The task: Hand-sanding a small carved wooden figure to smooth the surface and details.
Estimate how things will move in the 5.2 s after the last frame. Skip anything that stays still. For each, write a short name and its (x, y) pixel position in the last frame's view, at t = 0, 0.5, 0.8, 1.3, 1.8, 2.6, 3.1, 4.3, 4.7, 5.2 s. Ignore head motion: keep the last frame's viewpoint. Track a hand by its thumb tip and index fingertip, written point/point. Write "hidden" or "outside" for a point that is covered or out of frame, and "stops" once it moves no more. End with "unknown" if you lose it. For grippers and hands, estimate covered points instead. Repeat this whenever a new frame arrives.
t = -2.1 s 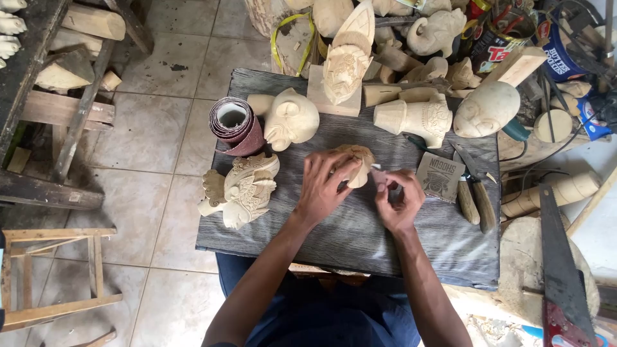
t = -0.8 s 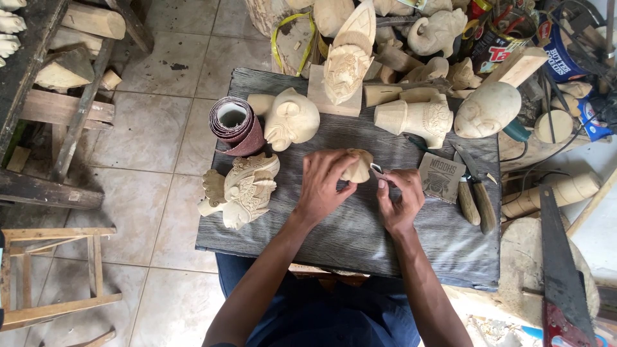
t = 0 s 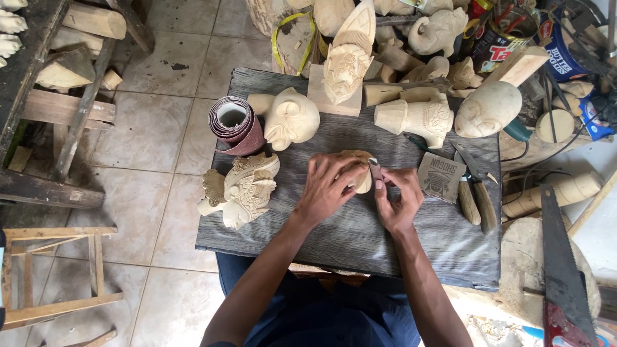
small folded piece of sandpaper: (376, 170) (379, 169) (376, 177) (376, 173) (371, 170) (374, 176) (374, 174) (386, 169) (386, 171) (391, 164)
left hand: (357, 181)/(364, 168) (357, 183)/(366, 168) (355, 177)/(359, 162) (358, 182)/(363, 165) (356, 178)/(356, 157) (356, 176)/(351, 153) (357, 178)/(361, 155) (362, 181)/(351, 153) (359, 180)/(357, 155) (364, 181)/(360, 156)
right hand: (380, 179)/(382, 170) (385, 178)/(390, 170) (377, 185)/(380, 178) (379, 181)/(382, 176) (377, 177)/(375, 171) (377, 181)/(379, 178) (377, 180)/(379, 176) (387, 175)/(390, 170) (387, 175)/(390, 172) (391, 171)/(393, 167)

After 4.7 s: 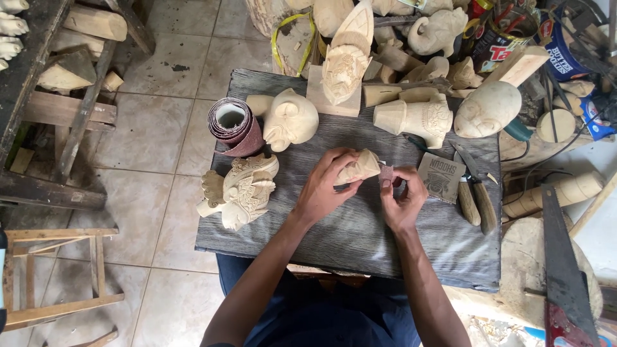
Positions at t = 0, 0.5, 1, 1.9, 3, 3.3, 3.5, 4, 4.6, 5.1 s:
left hand: (358, 180)/(357, 156) (363, 182)/(359, 156) (363, 182)/(360, 161) (352, 175)/(357, 172) stops

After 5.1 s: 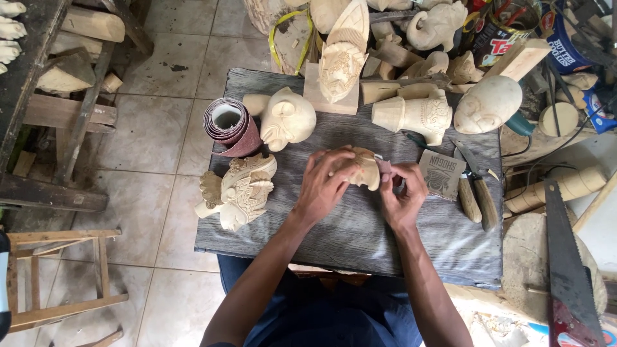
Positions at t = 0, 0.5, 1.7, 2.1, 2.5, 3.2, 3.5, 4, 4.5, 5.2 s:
left hand: (352, 174)/(356, 169) (353, 173)/(357, 171) (348, 169)/(353, 166) (349, 170)/(355, 167) (353, 170)/(359, 167) (348, 165)/(348, 152) (356, 172)/(360, 162) stops

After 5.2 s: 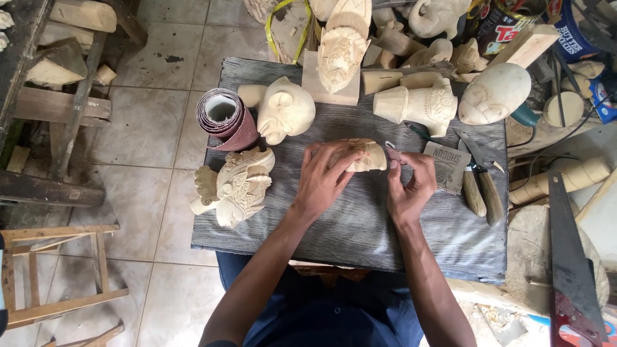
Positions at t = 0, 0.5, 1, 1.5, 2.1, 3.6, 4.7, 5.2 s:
small folded piece of sandpaper: (392, 151) (393, 151) (392, 153) (389, 158) (388, 155) (398, 146) (384, 156) (378, 159)
left hand: (354, 165)/(359, 154) (354, 164)/(360, 155) (351, 163)/(358, 155) (349, 163)/(356, 153) (350, 163)/(356, 151) (355, 164)/(355, 150) (356, 168)/(367, 164) (357, 169)/(369, 165)

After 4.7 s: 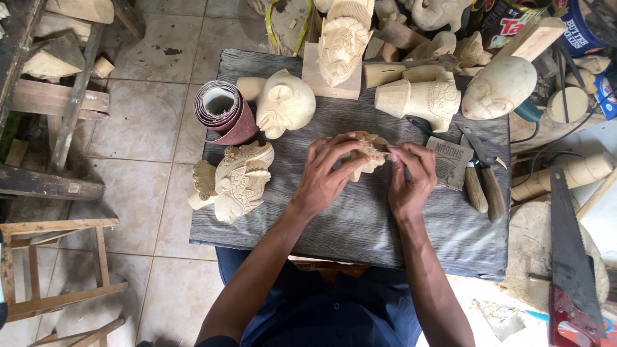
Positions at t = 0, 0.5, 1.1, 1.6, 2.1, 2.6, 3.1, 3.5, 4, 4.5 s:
right hand: (395, 151)/(390, 146) (394, 152)/(387, 148) (395, 153)/(390, 149) (398, 152)/(391, 150) (400, 151)/(394, 150) (384, 158)/(392, 151) (382, 156)/(389, 151) (389, 154)/(395, 149) (395, 151)/(400, 149) (395, 150)/(401, 147)

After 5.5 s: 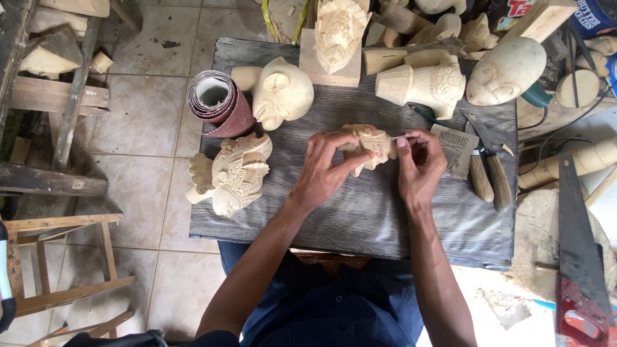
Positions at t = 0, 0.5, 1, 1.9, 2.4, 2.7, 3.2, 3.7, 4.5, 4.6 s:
small folded piece of sandpaper: (398, 138) (396, 138) (395, 138) (388, 149) (389, 149) (395, 143) (397, 141) (396, 140) (388, 148) (386, 146)
right hand: (403, 137)/(408, 133) (400, 137)/(407, 133) (400, 137)/(405, 133) (386, 147)/(394, 142) (386, 147)/(392, 141) (392, 143)/(399, 138) (392, 143)/(399, 138) (396, 140)/(401, 135) (389, 147)/(396, 141) (389, 147)/(396, 141)

